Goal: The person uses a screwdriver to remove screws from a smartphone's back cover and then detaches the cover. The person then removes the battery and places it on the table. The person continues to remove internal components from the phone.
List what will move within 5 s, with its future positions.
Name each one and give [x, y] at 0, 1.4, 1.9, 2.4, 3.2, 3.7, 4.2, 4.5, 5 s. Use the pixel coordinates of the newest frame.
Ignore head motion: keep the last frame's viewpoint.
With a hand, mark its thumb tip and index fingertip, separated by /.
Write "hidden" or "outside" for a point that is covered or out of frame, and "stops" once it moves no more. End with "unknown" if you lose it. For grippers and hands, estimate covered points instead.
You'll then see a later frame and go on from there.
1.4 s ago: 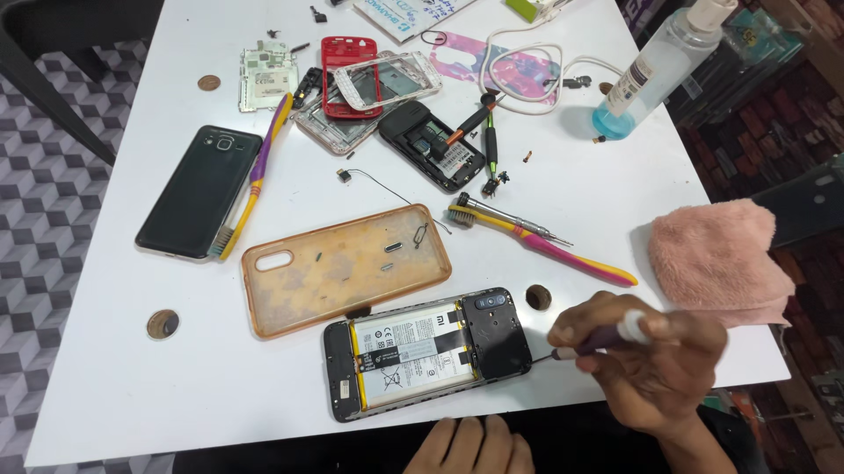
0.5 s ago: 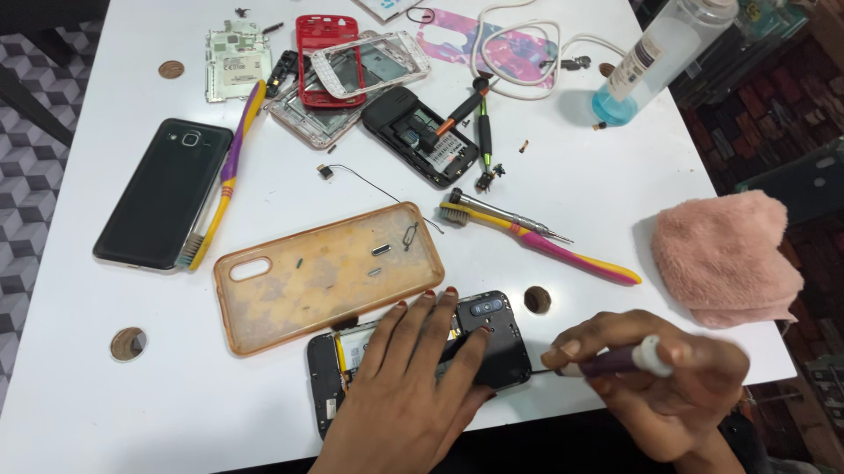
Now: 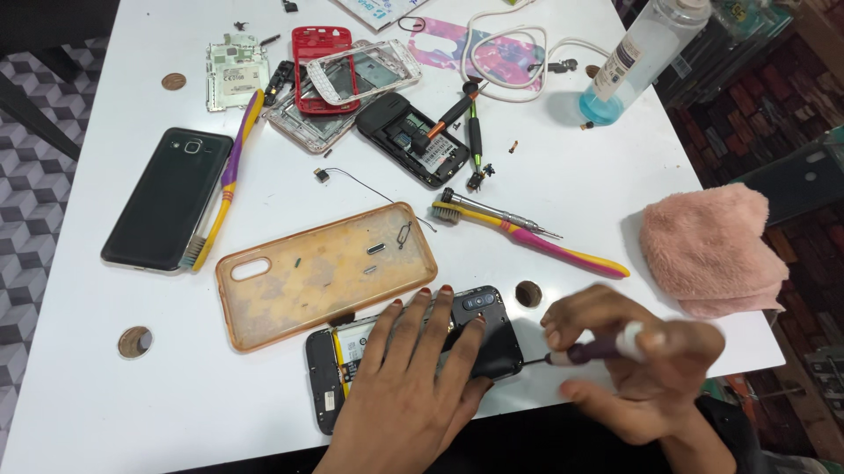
purple screwdriver with white cap: [593, 350] [593, 371] [585, 335] [580, 331] [598, 299] [518, 276] [516, 281] [496, 280] [492, 288]
left hand: [485, 391]/[470, 322] [494, 389]/[464, 317] [492, 392]/[469, 319] [485, 386]/[465, 317] [483, 410]/[461, 341] [486, 409]/[451, 327] [488, 412]/[450, 327] [489, 412]/[456, 330] [488, 410]/[450, 363]
right hand: [570, 372]/[639, 324] [569, 398]/[626, 353] [585, 355]/[640, 309] [560, 350]/[630, 299] [562, 311]/[652, 269] [498, 300]/[557, 247] [494, 307]/[550, 255] [486, 316]/[523, 262] [501, 306]/[522, 262]

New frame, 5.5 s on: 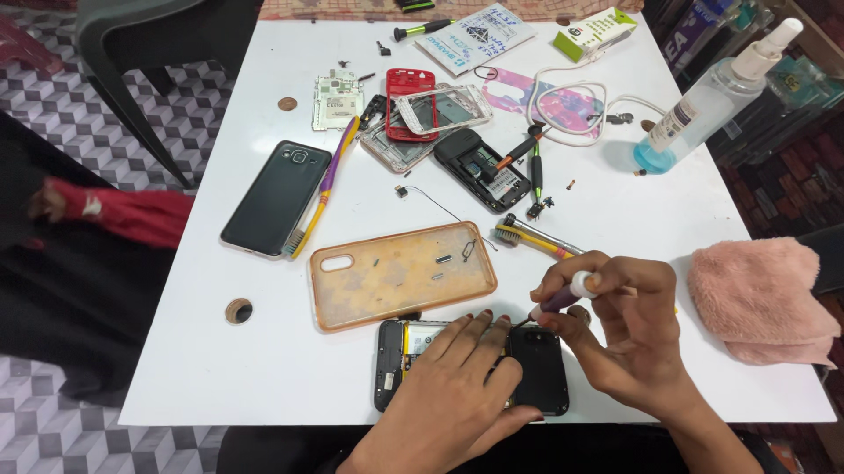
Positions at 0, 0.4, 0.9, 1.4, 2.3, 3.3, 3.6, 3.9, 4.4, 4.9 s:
purple screwdriver with white cap: [558, 302] [561, 302] [549, 296] [556, 285] [579, 298] [547, 281] [546, 278] [547, 279] [551, 269] [573, 318]
opened black smartphone with exposed battery: [471, 367] [470, 367] [470, 364] [471, 362] [491, 372] [473, 361] stops
left hand: [535, 422]/[499, 370] [530, 419]/[506, 379] [528, 416]/[512, 405] [533, 429]/[519, 415] [552, 452]/[551, 445] [521, 401]/[513, 384] [525, 399]/[512, 385] [530, 404]/[517, 385] [529, 410]/[519, 389] [523, 400]/[516, 385]
right hand: [549, 321]/[596, 280] [545, 324]/[597, 278] [549, 315]/[582, 271] [540, 308]/[589, 261] [560, 320]/[613, 269] [529, 307]/[568, 252] [547, 298]/[575, 251] [529, 304]/[569, 257] [554, 287]/[579, 237] [558, 330]/[563, 311]

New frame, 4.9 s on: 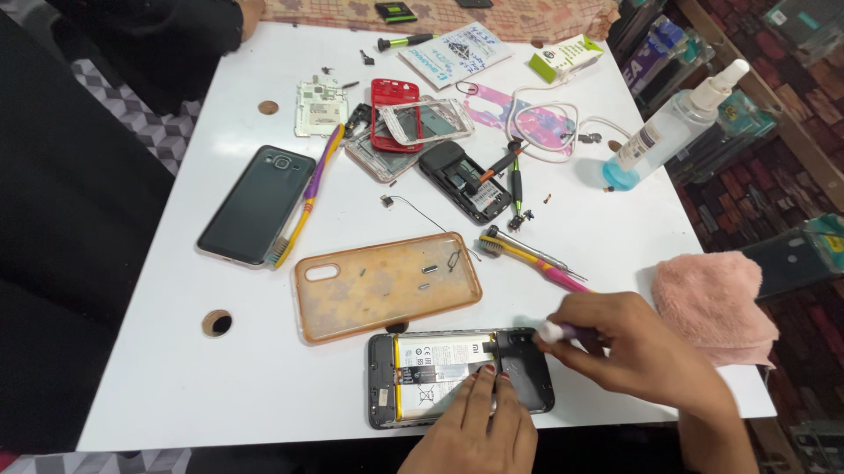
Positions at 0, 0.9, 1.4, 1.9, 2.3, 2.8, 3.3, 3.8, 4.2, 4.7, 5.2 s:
purple screwdriver with white cap: [554, 333] [515, 363] [382, 267] [412, 248] [475, 268] [458, 279] [447, 291] [441, 298] [431, 314] [444, 306] [438, 298]
opened black smartphone with exposed battery: [460, 378] [451, 372] [456, 369] [449, 372] [385, 383] [382, 383] [386, 383] [385, 383] [388, 380] [385, 384] [382, 384]
left hand: [507, 415]/[500, 400] [511, 401]/[493, 397] [513, 389]/[498, 399] [493, 396]/[487, 389] [436, 404]/[428, 388] [439, 437]/[419, 375] [440, 420]/[420, 375] [428, 410]/[421, 385] [440, 396]/[431, 390] [446, 391]/[440, 402] [450, 385]/[442, 400]
right hand: [540, 345]/[544, 327] [545, 372]/[522, 351] [387, 282]/[390, 264] [410, 261]/[409, 252] [474, 251]/[467, 296] [454, 294]/[445, 297] [427, 305]/[427, 309] [432, 316]/[459, 272] [436, 323]/[444, 302] [439, 327]/[463, 290] [443, 321]/[456, 285]

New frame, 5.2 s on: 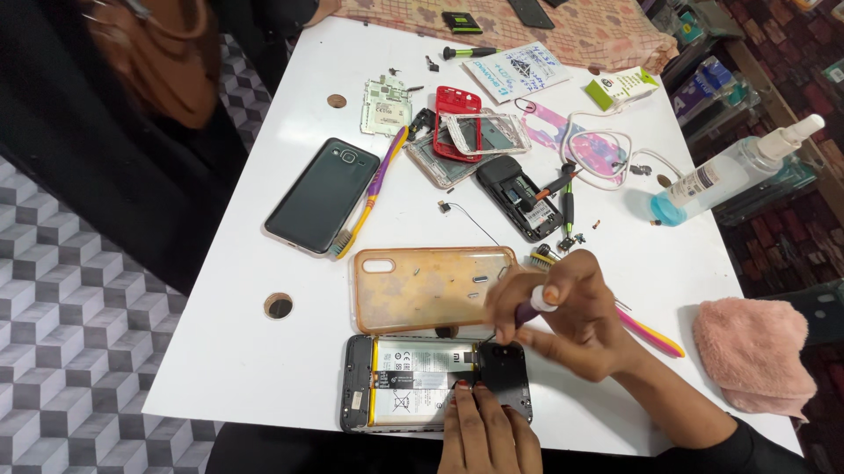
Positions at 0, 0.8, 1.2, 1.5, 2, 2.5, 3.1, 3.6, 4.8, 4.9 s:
purple screwdriver with white cap: [526, 311] [515, 334] [513, 329] [508, 325] [539, 282] [543, 287] [542, 300] [546, 300] [526, 294] [526, 293]
left hand: [505, 395]/[495, 409] [500, 398]/[494, 404] [500, 398]/[492, 408] [495, 398]/[489, 405] [491, 405]/[485, 414] [493, 400]/[483, 409] [504, 402]/[493, 408] [497, 397]/[496, 406] [501, 427]/[459, 330] [502, 426]/[461, 329]
right hand: [526, 333]/[551, 300] [503, 341]/[493, 320] [499, 360]/[489, 328] [499, 358]/[500, 335] [531, 297]/[517, 305] [534, 293]/[514, 304] [526, 304]/[515, 311] [533, 310]/[515, 312] [526, 308]/[561, 269] [528, 307]/[562, 269]

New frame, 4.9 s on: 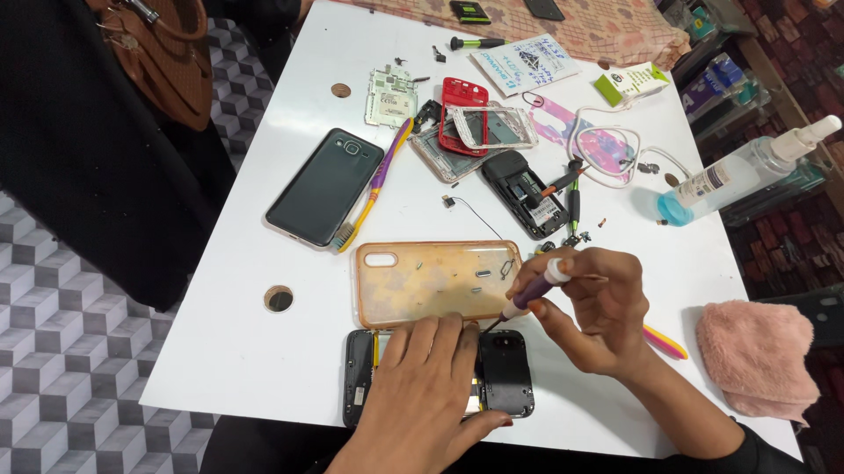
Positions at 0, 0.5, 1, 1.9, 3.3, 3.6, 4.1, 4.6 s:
purple screwdriver with white cap: [531, 292] [523, 305] [530, 300] [525, 369] [559, 393] [572, 408] [554, 403] [575, 426]
opened black smartphone with exposed battery: [439, 378] [438, 380] [434, 382] [433, 387] [417, 386] stops
left hand: [504, 426]/[463, 327] [507, 427]/[465, 324] [506, 426]/[465, 328] [494, 442]/[465, 344] [499, 466]/[462, 377] [498, 469]/[458, 377] [494, 460]/[459, 378] [486, 450]/[456, 378]
right hand: [533, 307]/[569, 269] [510, 327]/[544, 290] [518, 321]/[559, 274] [534, 448]/[511, 362] [525, 429]/[547, 384] [517, 420]/[557, 378] [527, 432]/[545, 379] [533, 461]/[562, 396]

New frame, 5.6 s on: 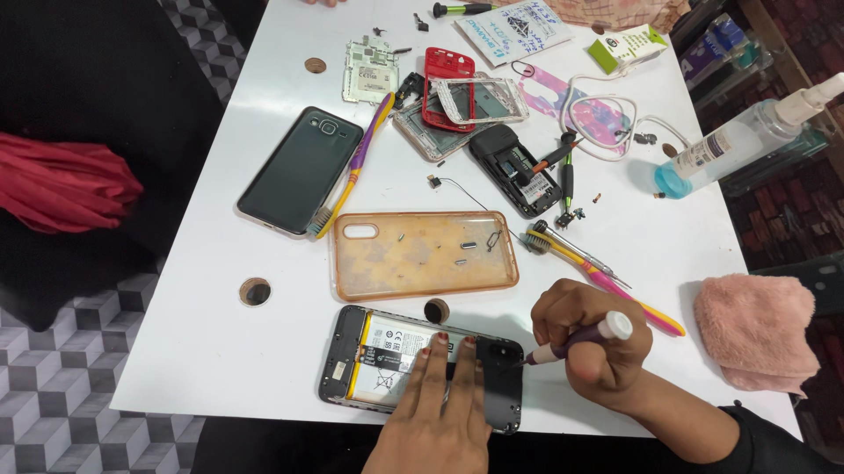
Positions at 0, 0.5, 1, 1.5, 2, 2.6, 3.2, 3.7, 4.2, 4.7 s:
purple screwdriver with white cap: [578, 341] [585, 360] [590, 353] [587, 348] [580, 360] [567, 376] [568, 376] [577, 374] [572, 358] [585, 354]
left hand: [488, 416]/[467, 368] [497, 420]/[473, 366] [501, 420]/[475, 366] [489, 410]/[476, 367] [486, 410]/[477, 369] [485, 412]/[476, 370] [492, 421]/[476, 371] [504, 437]/[475, 374] stops
right hand: [584, 370]/[560, 339] [527, 362]/[557, 351] [552, 326]/[564, 335] [542, 363]/[562, 337] [544, 406]/[623, 316] [591, 380]/[599, 374] [580, 398]/[615, 380] [592, 377]/[611, 377] [587, 365]/[605, 359] [610, 362]/[623, 350]

